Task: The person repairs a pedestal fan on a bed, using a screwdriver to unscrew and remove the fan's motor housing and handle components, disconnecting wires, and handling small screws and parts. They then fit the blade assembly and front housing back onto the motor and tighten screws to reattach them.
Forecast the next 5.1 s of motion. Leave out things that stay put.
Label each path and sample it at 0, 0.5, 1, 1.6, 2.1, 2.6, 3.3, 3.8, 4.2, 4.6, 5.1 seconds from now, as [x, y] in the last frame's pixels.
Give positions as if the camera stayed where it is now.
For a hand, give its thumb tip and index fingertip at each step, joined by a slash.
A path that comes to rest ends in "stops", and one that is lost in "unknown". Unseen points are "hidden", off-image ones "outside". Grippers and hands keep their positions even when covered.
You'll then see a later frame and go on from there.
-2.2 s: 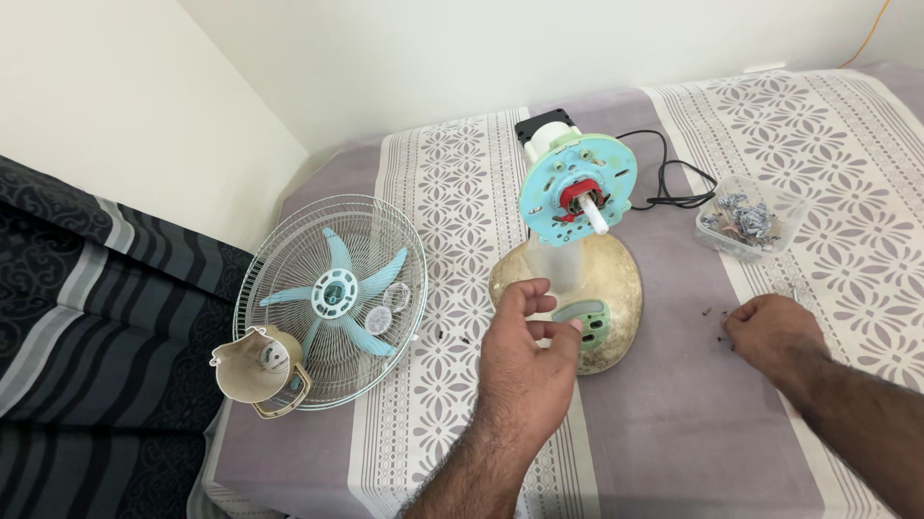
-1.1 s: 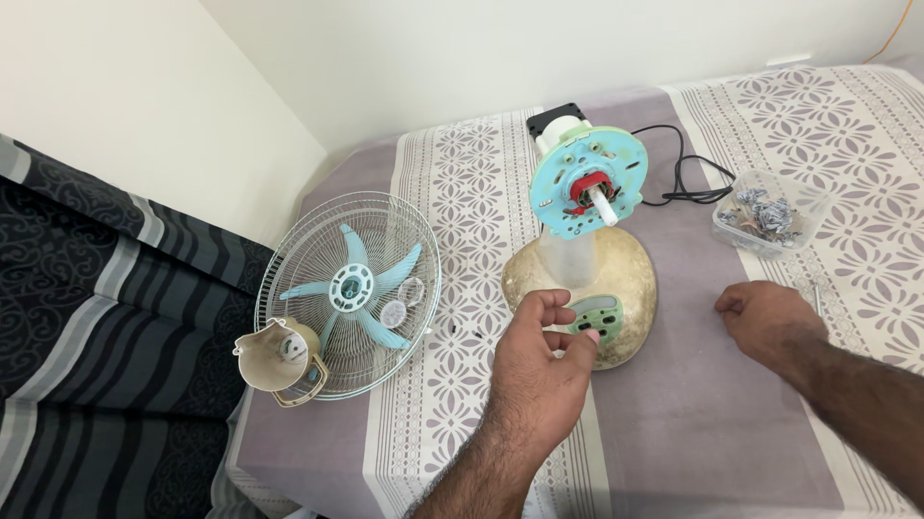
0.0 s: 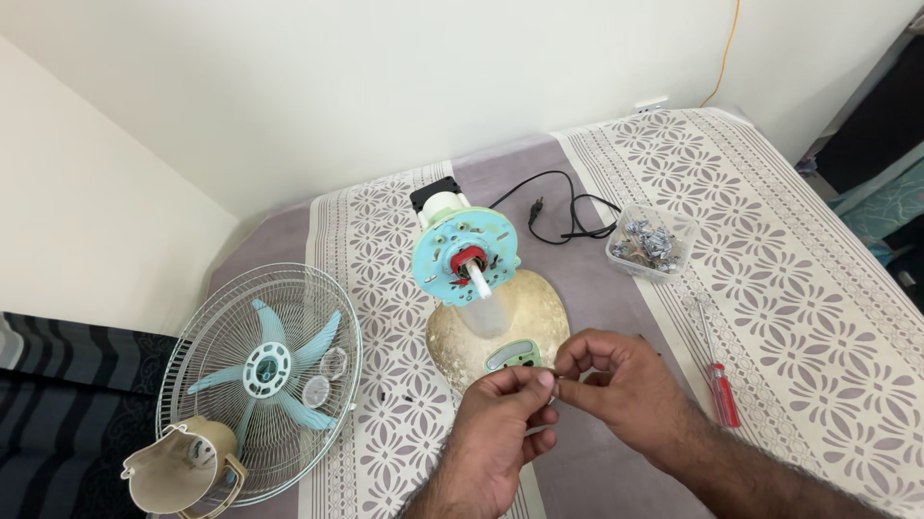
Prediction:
red-handled screwdriver: [718, 372] [718, 372] [698, 369] hidden [561, 304] [545, 325] [562, 335] [577, 360] [591, 371] [579, 373] [558, 376]
small dark screw: [556, 379] [515, 361] [504, 363] [443, 303] [419, 177] [452, 207] [482, 192] [507, 201] [518, 217] [537, 217] [533, 228]
left hand: [546, 377]/[553, 385] [506, 362]/[516, 368] [493, 366]/[500, 370] [427, 312]/[435, 311] [371, 186]/[373, 177] [408, 203]/[422, 191] [451, 198]/[457, 186] [474, 209]/[482, 206] [483, 218]/[495, 220] [475, 224]/[480, 210] [468, 254]/[438, 204]
right hand: [554, 386]/[557, 379] [682, 343]/[696, 332] [708, 368]/[730, 346] [672, 301]/[661, 283] [580, 298]/[532, 218] [530, 315]/[506, 262] [540, 282]/[519, 231] [536, 290]/[509, 225] [533, 284]/[521, 242] [561, 286]/[537, 240] [556, 290]/[538, 253]

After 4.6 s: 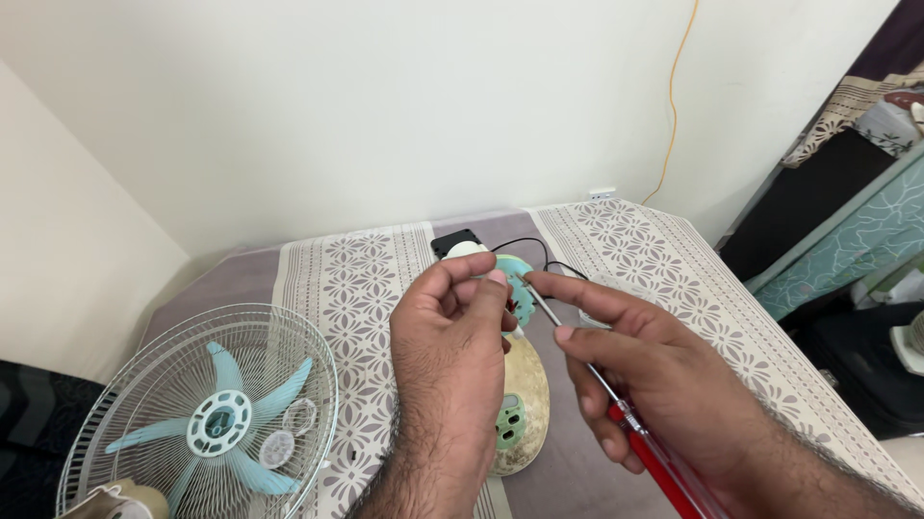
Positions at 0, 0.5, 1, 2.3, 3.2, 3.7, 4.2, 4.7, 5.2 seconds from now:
red-handled screwdriver: [618, 405] [610, 405] [590, 397] [620, 392] [625, 382] [615, 386] [601, 384] [585, 373] [572, 388]
small dark screw: [521, 277] [514, 288] [496, 284] hidden hidden hidden hidden hidden hidden
fan body with blue motor plate: [514, 350] [496, 346] [493, 340] [488, 321] [487, 319] [493, 326] [493, 329] [492, 334] [490, 337]
left hand: [498, 273]/[498, 262] [477, 302]/[448, 254] [478, 289]/[479, 285] [510, 304]/[502, 289] [511, 312]/[490, 293] [514, 294]/[505, 262] [506, 294]/[513, 267] [504, 299]/[508, 275] [497, 301]/[498, 282]
right hand: [570, 335]/[540, 294] [561, 339]/[537, 307] [530, 324]/[513, 299] [557, 328]/[582, 358] [564, 321]/[583, 348] [562, 325]/[556, 337] [552, 319]/[549, 344] [549, 319]/[547, 353] [536, 329]/[529, 354]

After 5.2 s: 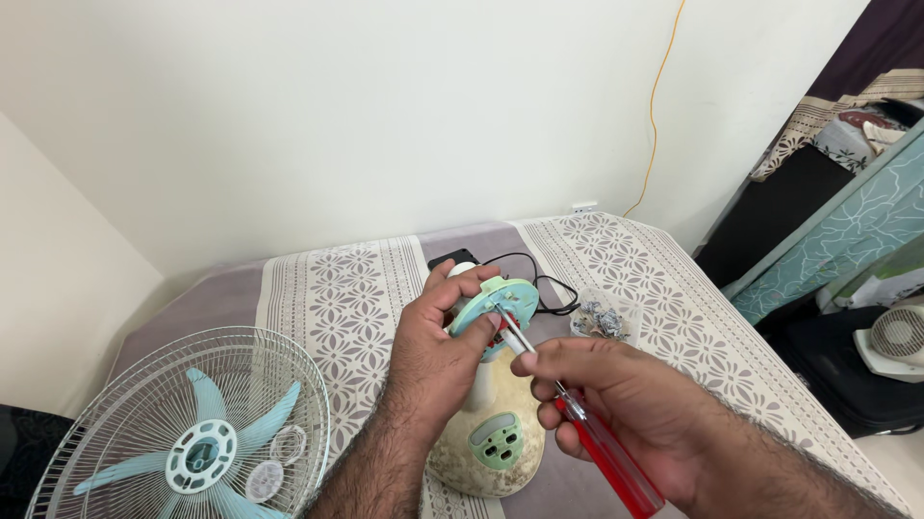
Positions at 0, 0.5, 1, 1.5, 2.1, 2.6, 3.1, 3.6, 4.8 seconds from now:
red-handled screwdriver: [573, 408] [573, 396] [571, 394] [571, 387] [568, 393] [569, 400] [577, 378] [565, 406] [574, 381]
left hand: [493, 321]/[495, 301] [494, 316]/[496, 299] [494, 315]/[496, 297] [493, 315]/[495, 301] [498, 314]/[494, 302] [499, 313]/[497, 299] [499, 312]/[498, 299] [499, 312]/[494, 289] [491, 310]/[493, 277]
right hand: [535, 349]/[528, 374] [549, 338]/[534, 375] [533, 351]/[546, 383] [553, 340]/[533, 370] [542, 346]/[547, 386] [535, 364]/[540, 384] [560, 343]/[537, 368] [547, 370]/[538, 387] [562, 400]/[566, 368]

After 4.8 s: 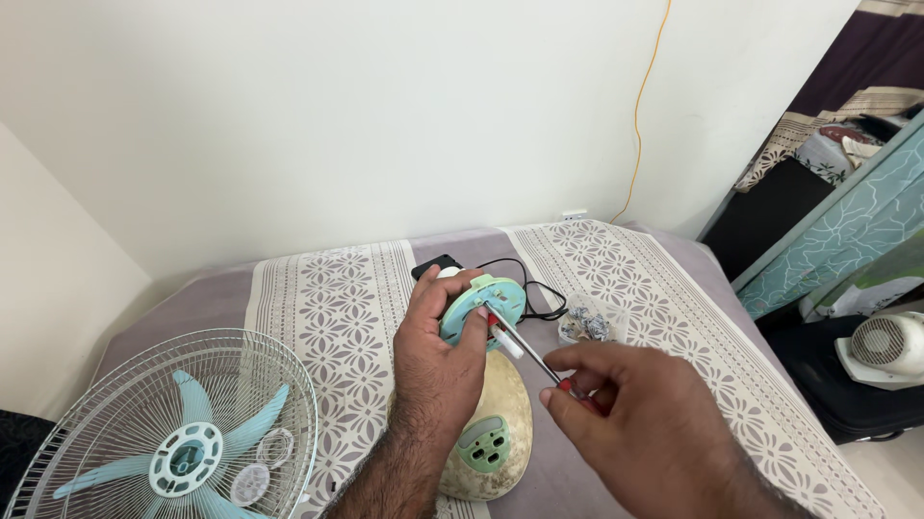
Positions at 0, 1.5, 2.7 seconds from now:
left hand: [479, 313]/[482, 281] [480, 309]/[486, 307] [480, 312]/[485, 308]
right hand: [548, 403]/[553, 371] [568, 361]/[545, 388] [572, 360]/[546, 372]

